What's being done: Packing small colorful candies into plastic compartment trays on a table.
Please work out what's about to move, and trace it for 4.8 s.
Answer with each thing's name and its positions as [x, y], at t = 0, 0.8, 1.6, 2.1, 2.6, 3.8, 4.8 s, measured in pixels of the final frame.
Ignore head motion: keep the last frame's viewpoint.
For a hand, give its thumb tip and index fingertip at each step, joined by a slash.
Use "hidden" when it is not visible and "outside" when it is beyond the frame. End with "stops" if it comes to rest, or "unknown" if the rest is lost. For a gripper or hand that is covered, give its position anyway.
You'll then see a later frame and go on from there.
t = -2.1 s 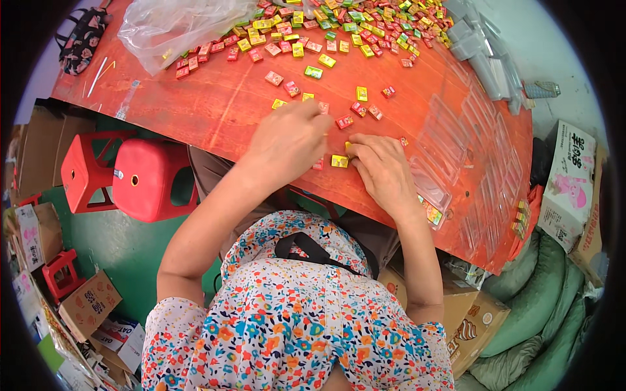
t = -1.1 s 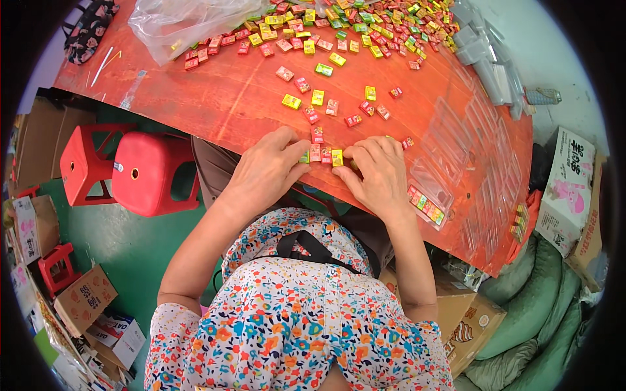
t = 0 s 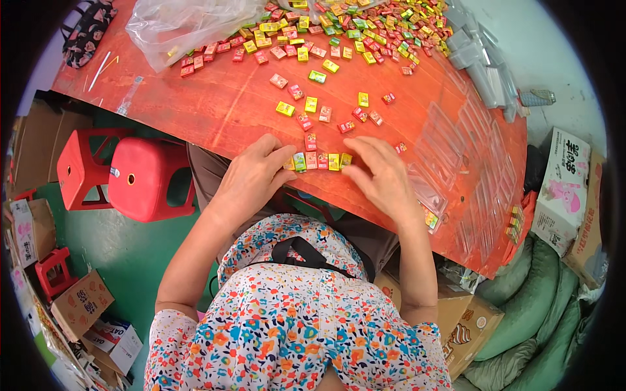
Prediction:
row of colorful candies: [323, 161] [322, 159] [435, 192] [450, 191] [445, 192] [436, 186] [436, 186]
left hand: [290, 176]/[291, 152] [292, 176]/[291, 148] [391, 183]/[401, 169] [396, 188]/[417, 167] [394, 227]/[424, 180] [328, 147]/[320, 95] [308, 171]/[310, 156]
right hand: [351, 167]/[349, 143] [351, 173]/[362, 152] [414, 205]/[425, 190] [428, 207]/[440, 195] [406, 210]/[431, 185] [346, 150]/[369, 112] [355, 169]/[354, 150]

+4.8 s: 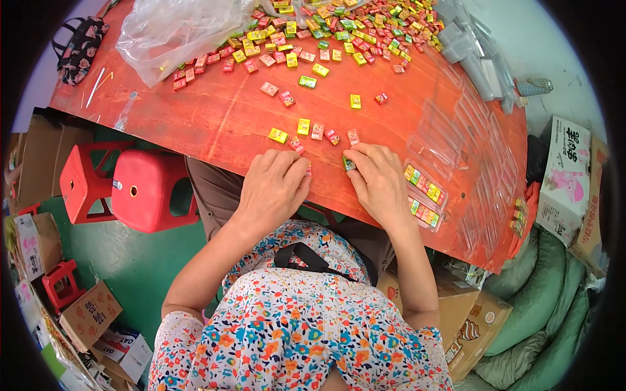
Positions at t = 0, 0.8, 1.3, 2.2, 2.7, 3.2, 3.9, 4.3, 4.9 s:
left hand: [304, 176]/[305, 162] [313, 144]/[316, 121] [321, 151]/[312, 140] [283, 161]/[282, 139] [268, 166]/[263, 142] [283, 138]/[289, 119] [299, 152]/[290, 128] [305, 157]/[300, 121] [319, 159]/[320, 137]
right hand: [352, 172]/[349, 153] [343, 145]/[339, 125] [338, 150]/[340, 125] [358, 159]/[360, 136] [371, 175]/[379, 157] [360, 122]/[353, 104] [360, 162]/[363, 133] [348, 160]/[352, 124] [337, 160]/[337, 135]

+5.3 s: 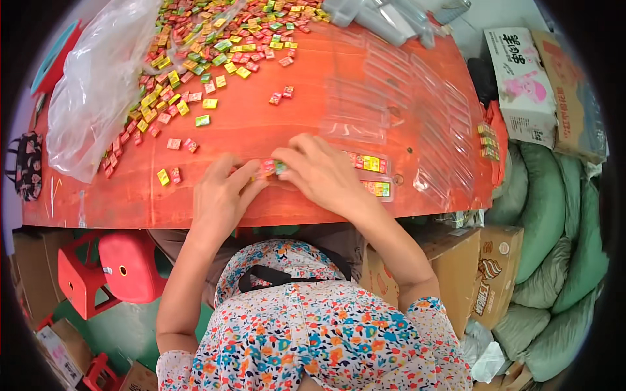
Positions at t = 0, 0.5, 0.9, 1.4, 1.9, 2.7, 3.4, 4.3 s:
clear plastic tray: [354, 132] [354, 132] [354, 132] [354, 141] [337, 154] stops
row of colorful candies: [269, 167] [355, 127] [361, 125] [352, 140] [324, 159] stops
row of colorful candies: hidden hidden hidden hidden hidden [234, 184] [232, 193] [250, 195]
left hand: [261, 183]/[254, 166] [335, 140]/[335, 121] [340, 170]/[341, 117] [352, 189]/[342, 133] [214, 137]/[175, 104] [217, 195]/[193, 164] [233, 210]/[216, 189] [241, 206]/[230, 190]
right hand: [283, 177]/[276, 154] [360, 140]/[357, 122] [355, 146]/[360, 118] [353, 172]/[360, 132] [236, 83]/[235, 56] [285, 155]/[280, 140] [256, 188]/[233, 173] [260, 203]/[258, 180]

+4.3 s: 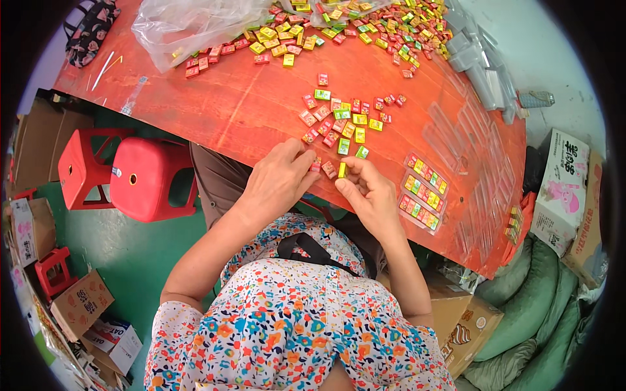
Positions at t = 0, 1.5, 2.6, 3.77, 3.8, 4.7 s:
row of colorful candies: [328, 169] [329, 171] [329, 171] [327, 171] [329, 170] [370, 173]
left hand: [312, 175]/[310, 155] [289, 178]/[302, 156] [303, 129]/[303, 110] [305, 181]/[306, 158] [305, 180]/[306, 158] [349, 174]/[353, 159]
right hand: [335, 181]/[342, 160] [360, 181]/[356, 165] [369, 158]/[371, 142] [342, 185]/[347, 157] [344, 185]/[349, 156] [375, 184]/[384, 167]

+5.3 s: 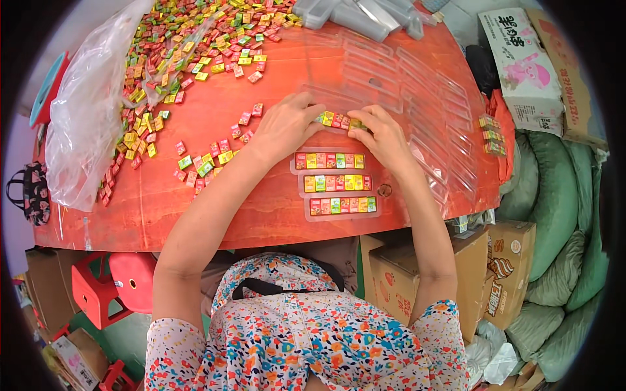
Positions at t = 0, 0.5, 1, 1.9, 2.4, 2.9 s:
clear plastic tray filled with candies: [342, 205] [342, 205] [342, 205] [335, 194] [331, 174] [336, 163]
clear plastic tray: [337, 183] [337, 183] [337, 183] [337, 183] [331, 176] [336, 166]
clear plastic tray: [330, 160] [330, 160] [330, 160] [330, 160] [331, 178] [336, 168]
clear plastic tray: [337, 121] [334, 122] [324, 147] [324, 147] [324, 147] [332, 143]
row of colorful candies: [338, 121] [335, 121] [324, 147] [324, 147] [324, 147] [332, 142]
left hand: [320, 126]/[320, 109] [334, 167]/[325, 113] [311, 203]/[295, 161] [301, 195]/[288, 185] [302, 170]/[291, 163] [306, 157]/[290, 149]
right hand: [350, 131]/[351, 114] [339, 155]/[345, 118] [382, 182]/[391, 163] [367, 186]/[377, 172] [363, 165]/[372, 153] [363, 157]/[372, 144]

